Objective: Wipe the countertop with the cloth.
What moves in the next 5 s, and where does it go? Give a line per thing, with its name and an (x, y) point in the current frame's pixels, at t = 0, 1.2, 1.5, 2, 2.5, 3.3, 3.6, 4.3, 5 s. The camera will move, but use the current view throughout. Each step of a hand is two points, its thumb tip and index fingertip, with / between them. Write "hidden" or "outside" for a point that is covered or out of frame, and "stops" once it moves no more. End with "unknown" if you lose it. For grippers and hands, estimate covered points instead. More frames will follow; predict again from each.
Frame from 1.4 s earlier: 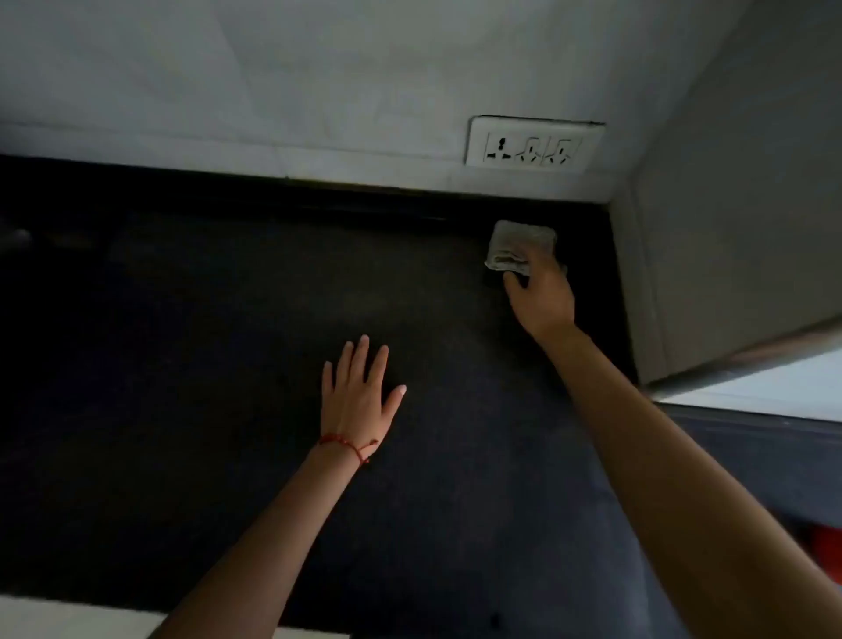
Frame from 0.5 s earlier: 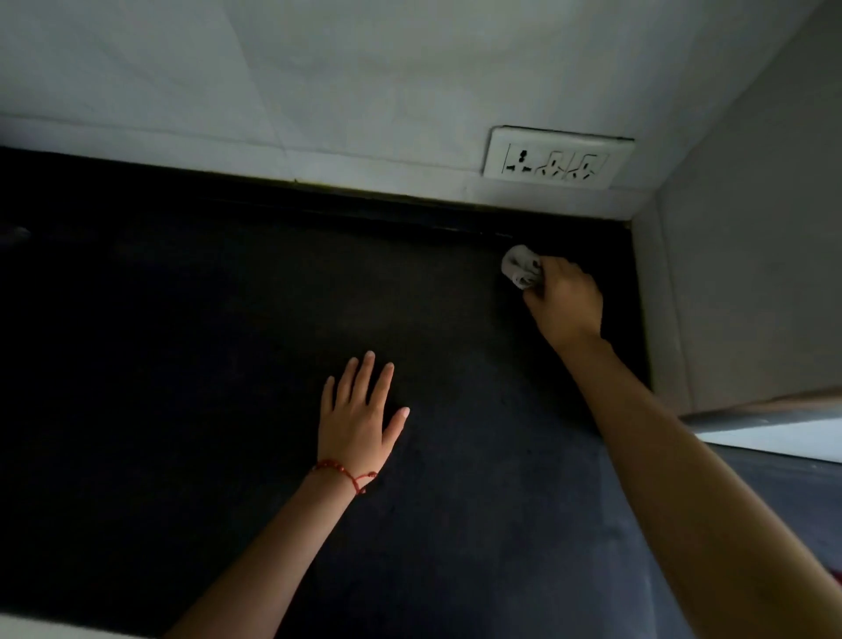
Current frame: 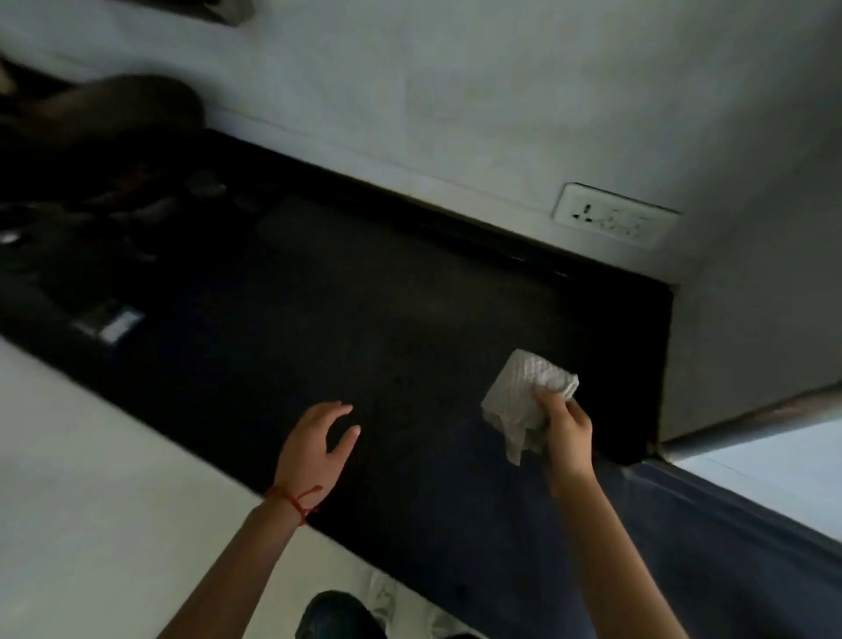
gray cleaning cloth: (526, 399) (140, 582) (82, 531) outside outside outside outside outside outside
left hand: (358, 428)/(352, 406) outside outside outside outside outside outside outside outside
right hand: (539, 387)/(532, 380) (118, 591)/(152, 568) (59, 537)/(95, 518) outside outside outside outside outside outside

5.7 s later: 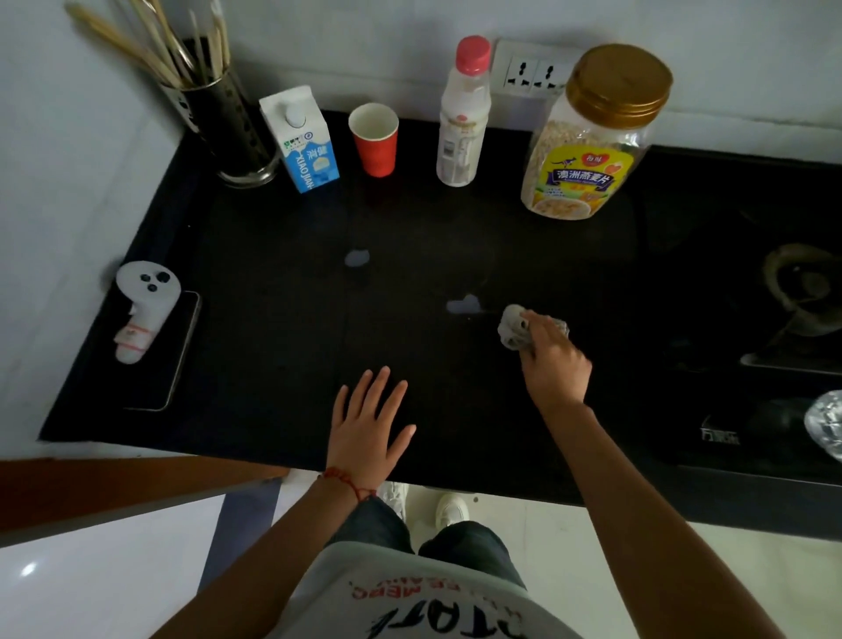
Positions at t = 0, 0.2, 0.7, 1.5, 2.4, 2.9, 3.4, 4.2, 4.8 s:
gray cleaning cloth: (526, 328) (476, 311) (470, 284) (431, 325) (363, 284) (349, 244) (332, 291) (438, 286) (444, 339)
left hand: (408, 426)/(397, 392) (382, 408)/(373, 378) (355, 387)/(345, 357) (354, 379)/(344, 357) (296, 356)/(283, 338) (292, 352)/(284, 338) (297, 364)/(283, 338) (292, 350)/(283, 341) (313, 369)/(305, 343)
right hand: (529, 346)/(531, 312) (486, 332)/(482, 293) (470, 308)/(470, 268) (429, 359)/(424, 315) (370, 310)/(351, 275) (353, 266)/(345, 230) (342, 321)/(319, 284) (438, 319)/(435, 276) (447, 360)/(453, 323)

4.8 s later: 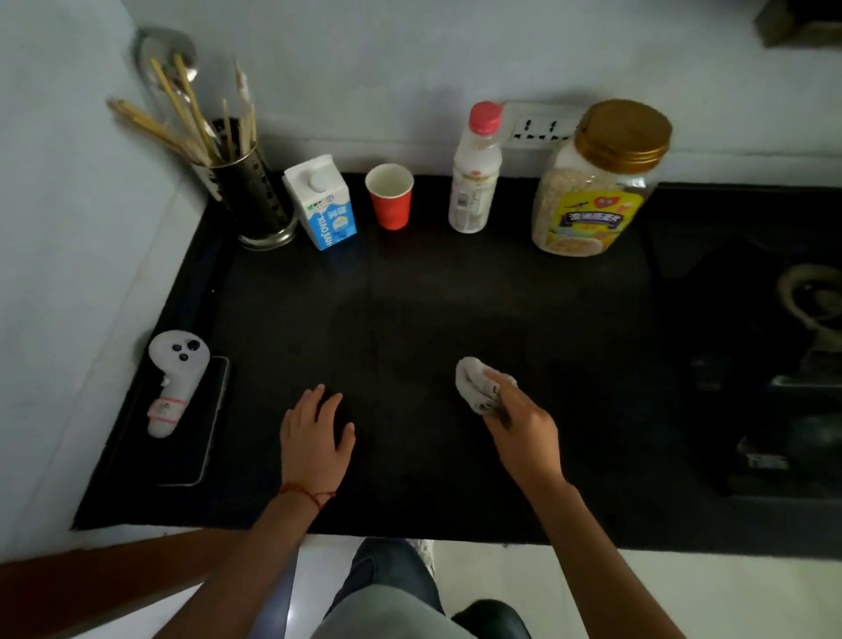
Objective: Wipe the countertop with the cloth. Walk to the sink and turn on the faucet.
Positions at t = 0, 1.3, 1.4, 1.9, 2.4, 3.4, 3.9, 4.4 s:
gray cleaning cloth: (480, 385) outside outside outside outside outside outside outside
left hand: (347, 426)/(336, 399) outside outside outside outside outside outside outside
right hand: (486, 406)/(488, 368) outside outside outside outside outside outside outside

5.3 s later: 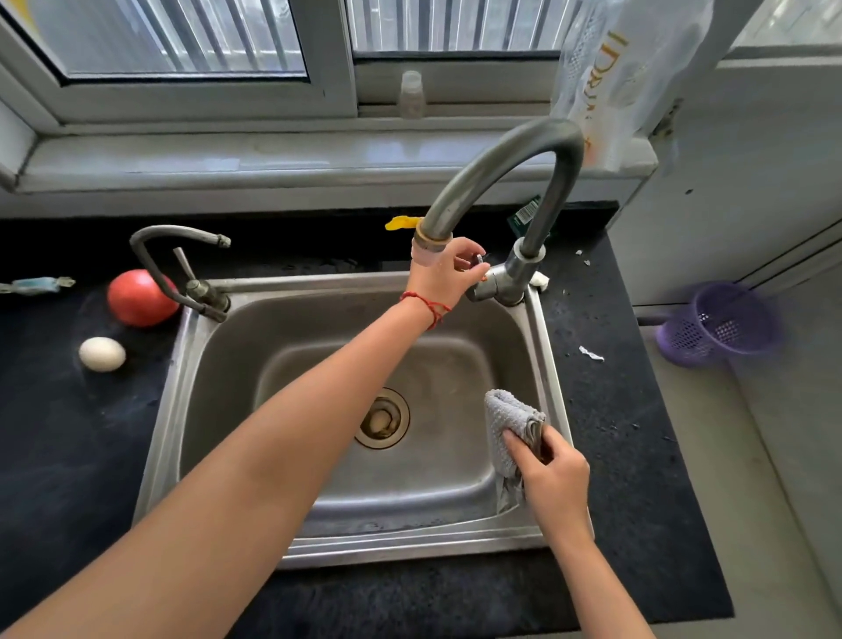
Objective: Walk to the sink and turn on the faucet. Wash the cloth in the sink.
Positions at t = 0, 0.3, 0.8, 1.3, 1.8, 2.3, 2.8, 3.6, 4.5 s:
gray cleaning cloth: (512, 435) (514, 432) (456, 388) (407, 352) (409, 365) (409, 375) (402, 378) (393, 364) (401, 357)
left hand: (484, 265)/(477, 257) (472, 270)/(465, 264) (393, 315)/(400, 321) (400, 349)/(397, 350) (382, 342)/(385, 336) (397, 342)/(395, 343) (390, 348)/(382, 359) (370, 349)/(383, 349) (379, 353)/(401, 383)
right hand: (503, 432)/(507, 426) (505, 428)/(509, 423) (454, 384)/(456, 378) (408, 341)/(414, 333) (410, 328)/(402, 332) (446, 337)/(404, 350) (408, 356)/(396, 362) (425, 367)/(441, 352) (413, 340)/(394, 341)

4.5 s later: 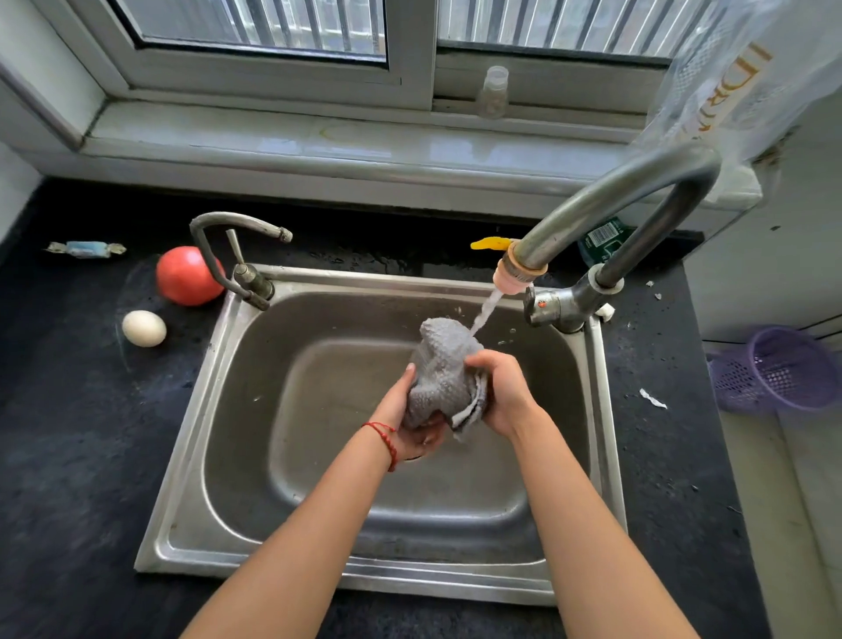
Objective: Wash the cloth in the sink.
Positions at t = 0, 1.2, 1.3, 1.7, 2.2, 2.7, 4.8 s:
gray cleaning cloth: (445, 374) (453, 383) (451, 393) (438, 366) (446, 390) (455, 414) (446, 382)
left hand: (421, 365)/(439, 400) (436, 336)/(443, 346) (454, 359)/(454, 360) (438, 337)/(441, 332) unknown
right hand: (462, 359)/(440, 356) (436, 369)/(424, 361) (448, 377)/(434, 361) (457, 396)/(457, 385) unknown

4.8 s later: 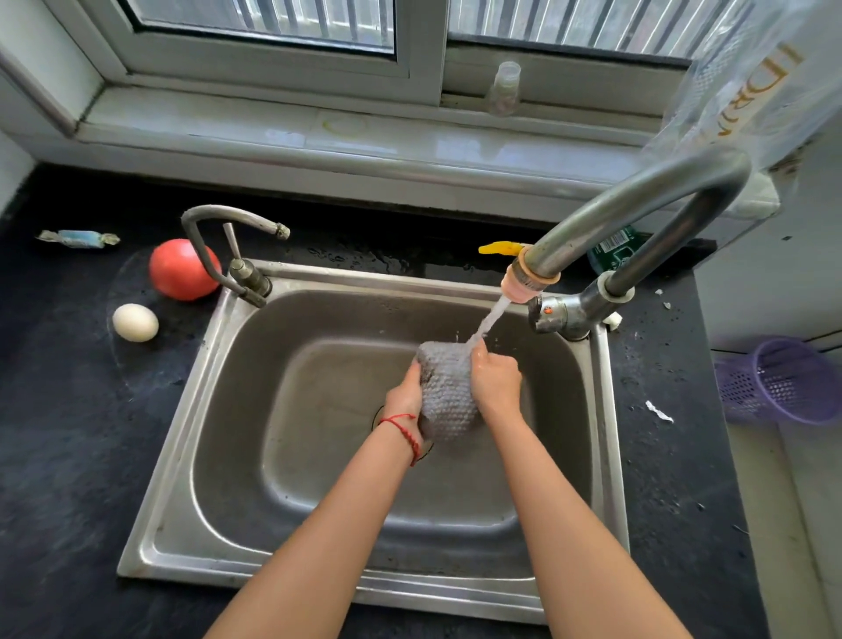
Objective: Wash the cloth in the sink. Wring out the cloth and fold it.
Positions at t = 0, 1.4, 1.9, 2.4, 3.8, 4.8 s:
gray cleaning cloth: (446, 387) (446, 409) (439, 394) (445, 401) (461, 390) (476, 373)
left hand: (429, 355)/(442, 378) (439, 366)/(467, 382) (434, 355)/(444, 367) (444, 370)/(451, 376) (472, 382)/(482, 374) (473, 352)/(480, 359)
right hand: (478, 336)/(466, 366) (444, 363)/(435, 388) (448, 344)/(437, 371) (463, 348)/(452, 372) (488, 385)/(465, 319) (477, 340)/(478, 370)

